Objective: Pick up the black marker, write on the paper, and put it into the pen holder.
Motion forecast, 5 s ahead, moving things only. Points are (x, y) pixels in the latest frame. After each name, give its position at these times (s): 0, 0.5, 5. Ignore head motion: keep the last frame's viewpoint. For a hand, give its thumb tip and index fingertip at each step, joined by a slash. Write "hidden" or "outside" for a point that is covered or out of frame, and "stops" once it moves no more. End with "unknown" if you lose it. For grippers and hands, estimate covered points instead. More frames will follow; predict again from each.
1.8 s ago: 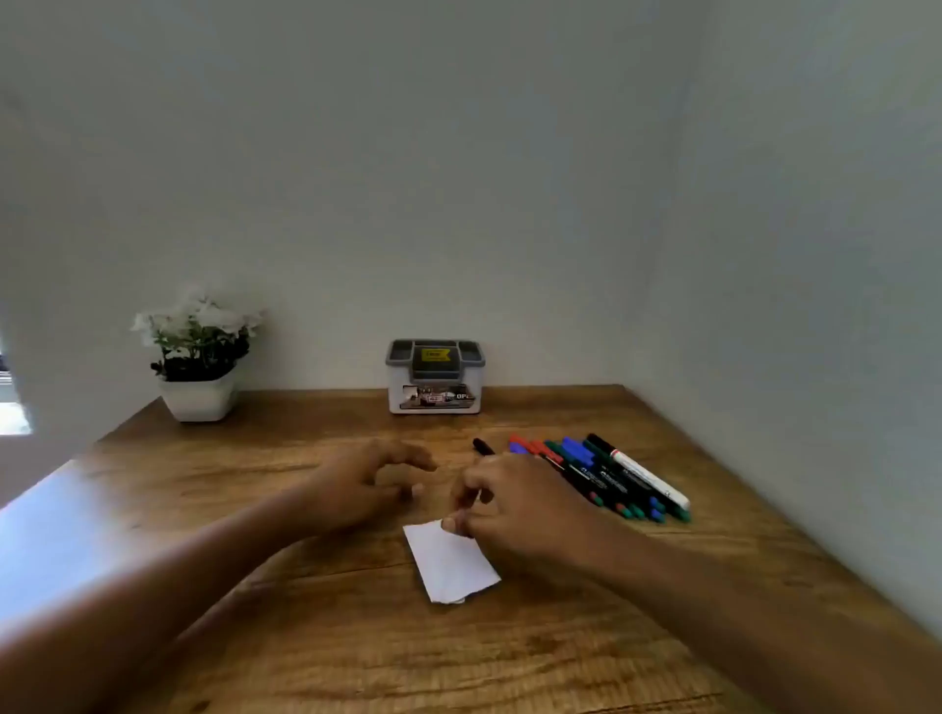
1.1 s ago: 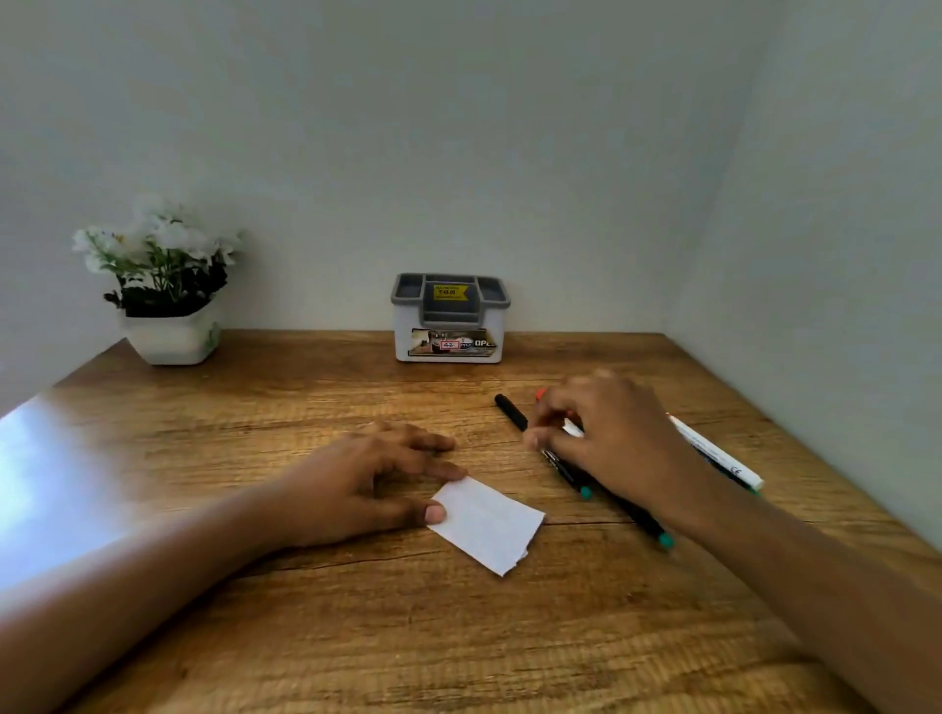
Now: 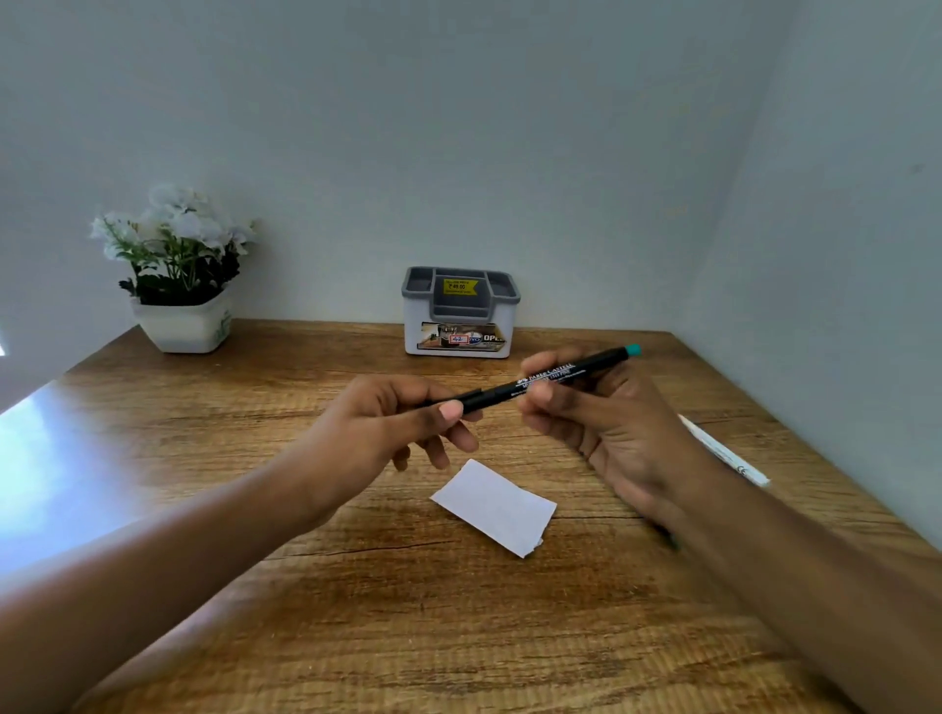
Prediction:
black marker with green end: (530, 383) (534, 385) (518, 418)
left hand: (459, 408)/(477, 419) (482, 417)/(491, 449) unknown
right hand: (536, 397)/(526, 370) (519, 384)/(506, 389) (453, 475)/(455, 480)

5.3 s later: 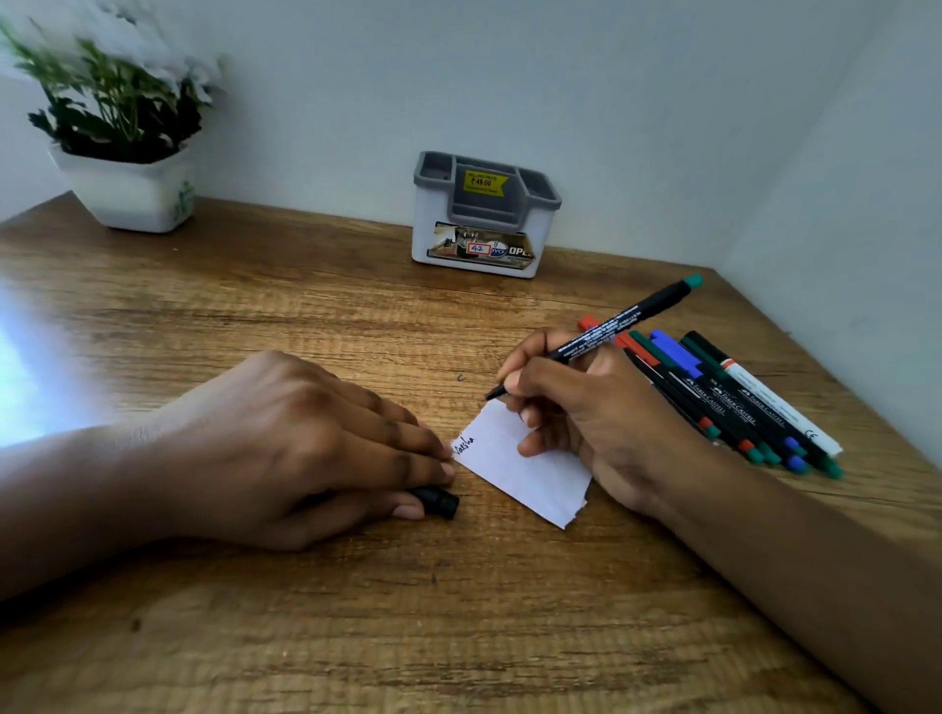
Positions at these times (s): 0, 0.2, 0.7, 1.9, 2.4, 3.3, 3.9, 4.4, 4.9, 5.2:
black marker with green end: (595, 337) (605, 339) (610, 326) (624, 264) (540, 73) (441, 163) stops
black marker with green end: (665, 393) (665, 393) (665, 393) (665, 393) (665, 393) (665, 393) (665, 393) (673, 440) (610, 340) (600, 339)
left hand: (395, 494)/(420, 478) (422, 465)/(430, 462) (419, 360)/(432, 388) (423, 259)/(442, 261) (486, 231)/(417, 173) (470, 234)/(430, 191) (452, 286)/(418, 239) (439, 349)/(430, 308) (515, 319)/(518, 341) (500, 340)/(504, 335)
right hand: (497, 382)/(500, 376) (504, 370)/(505, 355) (523, 340)/(534, 338) (584, 254)/(559, 275) (553, 62)/(553, 90) (442, 141)/(460, 97) (609, 342)/(613, 329) (588, 386)/(597, 373) (534, 344)/(524, 322) (540, 355)/(558, 349)

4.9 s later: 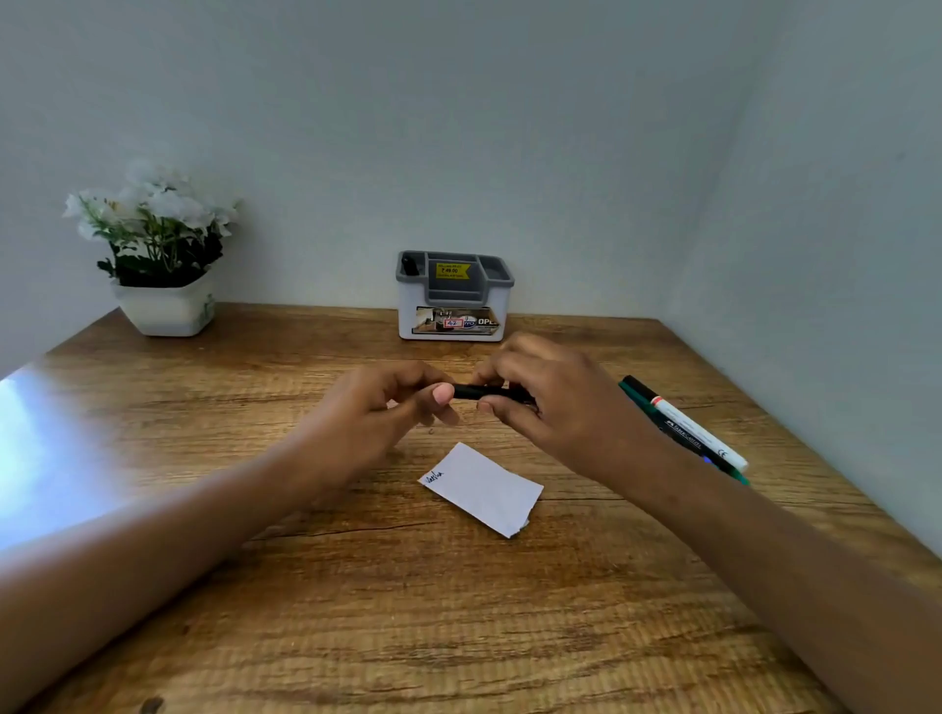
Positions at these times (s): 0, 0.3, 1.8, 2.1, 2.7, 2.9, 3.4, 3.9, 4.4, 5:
black marker with green end: (508, 393) (499, 393) (531, 422) (529, 421) (531, 416) (528, 417) (526, 415) (524, 412) stops
left hand: (456, 383)/(466, 399) (447, 399)/(454, 395) (391, 535)/(413, 509) (392, 541)/(412, 514) (394, 538)/(411, 511) (392, 538)/(410, 511) (399, 528)/(414, 508) (401, 525)/(418, 504) (401, 530)/(415, 506) (392, 533)/(410, 508)
right hand: (475, 400)/(469, 383) (477, 407)/(496, 401) (449, 472)/(446, 470) (446, 480)/(449, 476) (448, 469)/(449, 472) (448, 472)/(447, 475) (449, 470)/(448, 474) (448, 466)/(447, 473) (449, 464)/(449, 468) (450, 456)/(454, 462)

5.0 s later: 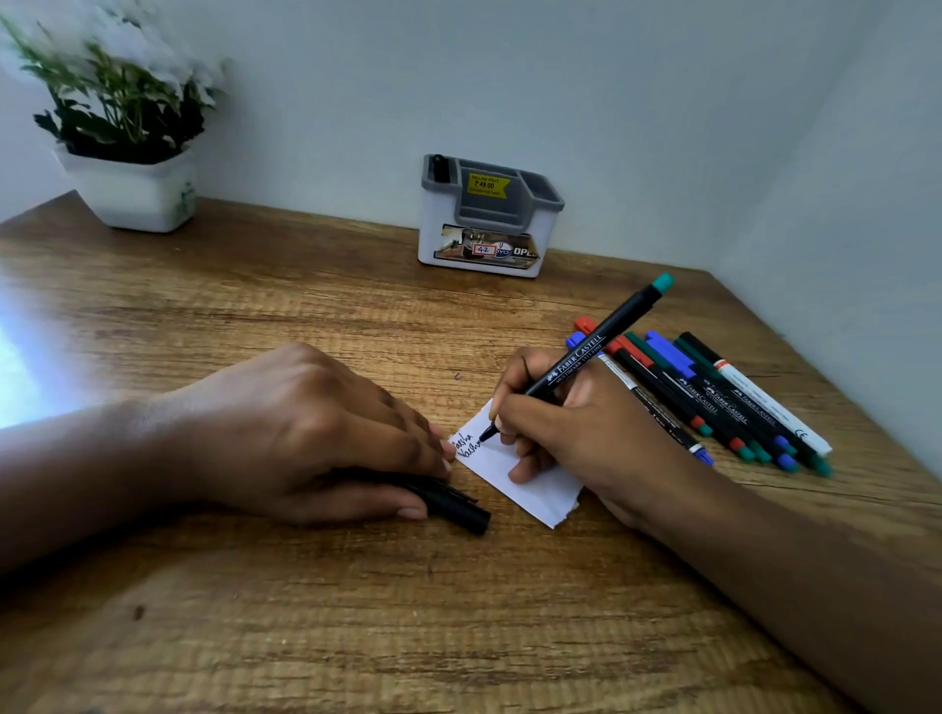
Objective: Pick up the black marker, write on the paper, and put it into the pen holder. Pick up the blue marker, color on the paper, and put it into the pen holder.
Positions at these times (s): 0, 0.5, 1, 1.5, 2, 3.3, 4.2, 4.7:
black marker with green end: (575, 358) (598, 343) (659, 295) (594, 302) (700, 195) (450, 130) stops
blue marker: (640, 397) (640, 397) (640, 397) (640, 397) (640, 397) (640, 397) (622, 398) (565, 337)
left hand: (411, 498)/(431, 467) (423, 485)/(437, 460) (426, 360)/(444, 344) (470, 341)/(468, 348) (541, 268)/(537, 272) (462, 228)/(430, 181) (457, 350)/(470, 313) (514, 340)/(529, 326)
right hand: (486, 410)/(494, 418) (507, 386)/(507, 381) (556, 315)/(545, 305) (529, 316)/(536, 314) (652, 193)/(626, 222) (473, 140)/(474, 114) (583, 376)/(593, 364) (566, 358)/(560, 334)

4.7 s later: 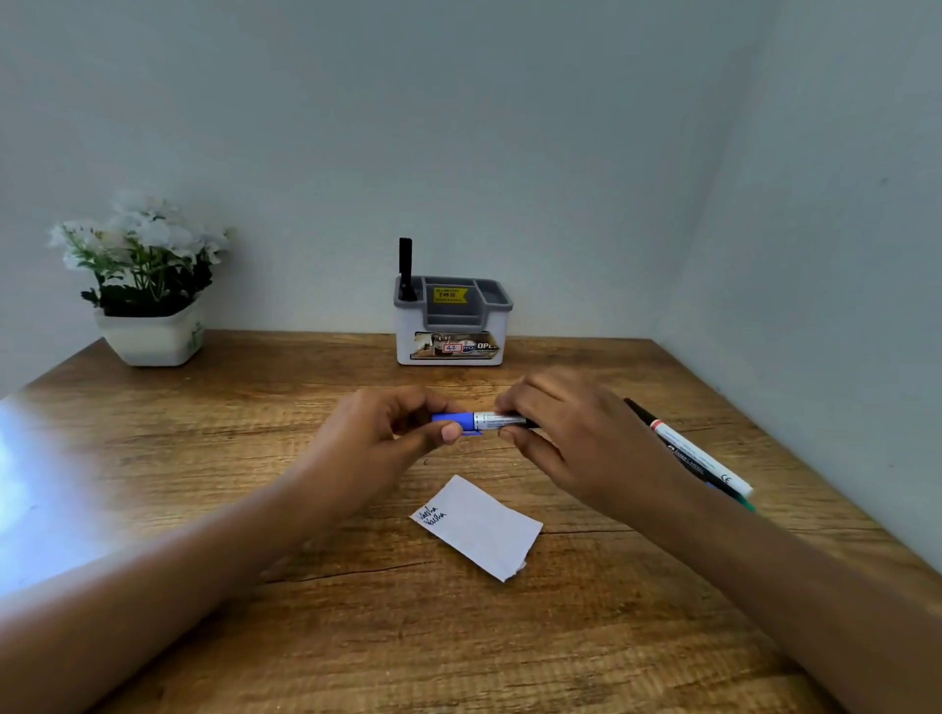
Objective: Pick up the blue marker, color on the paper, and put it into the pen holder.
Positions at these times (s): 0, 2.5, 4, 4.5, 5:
blue marker: (500, 421) (500, 470) (508, 464) (511, 460) (515, 456)
right hand: (507, 437)/(502, 418) (450, 516)/(447, 514) (451, 508)/(456, 511) (456, 501)/(458, 503) (462, 494)/(459, 496)

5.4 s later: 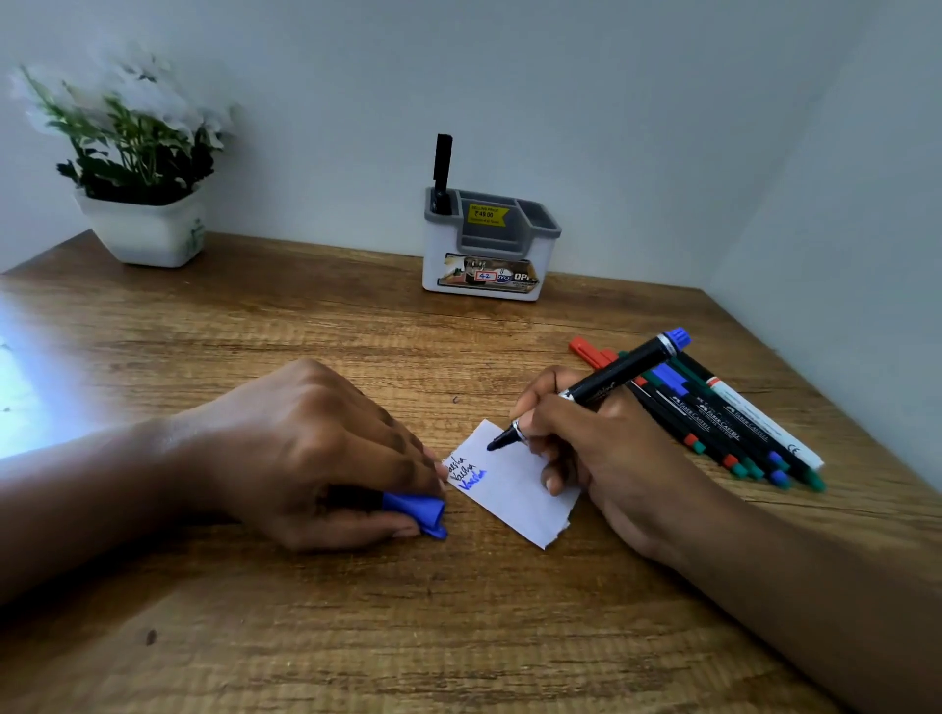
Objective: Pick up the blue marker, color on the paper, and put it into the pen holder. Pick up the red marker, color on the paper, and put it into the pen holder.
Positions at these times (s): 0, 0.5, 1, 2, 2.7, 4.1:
blue marker: (589, 390) (638, 354) (597, 362) (669, 167) (472, 172) (469, 163)
left hand: (400, 518)/(422, 495) (434, 432)/(457, 404) (474, 404)/(492, 385) (456, 272)/(400, 210) (480, 243)/(435, 199) (477, 462)/(517, 427)
right hand: (511, 424)/(512, 426) (533, 390)/(528, 366) (507, 385)/(510, 367) (610, 183)/(596, 205) (493, 152)/(490, 143) (618, 389)/(635, 379)

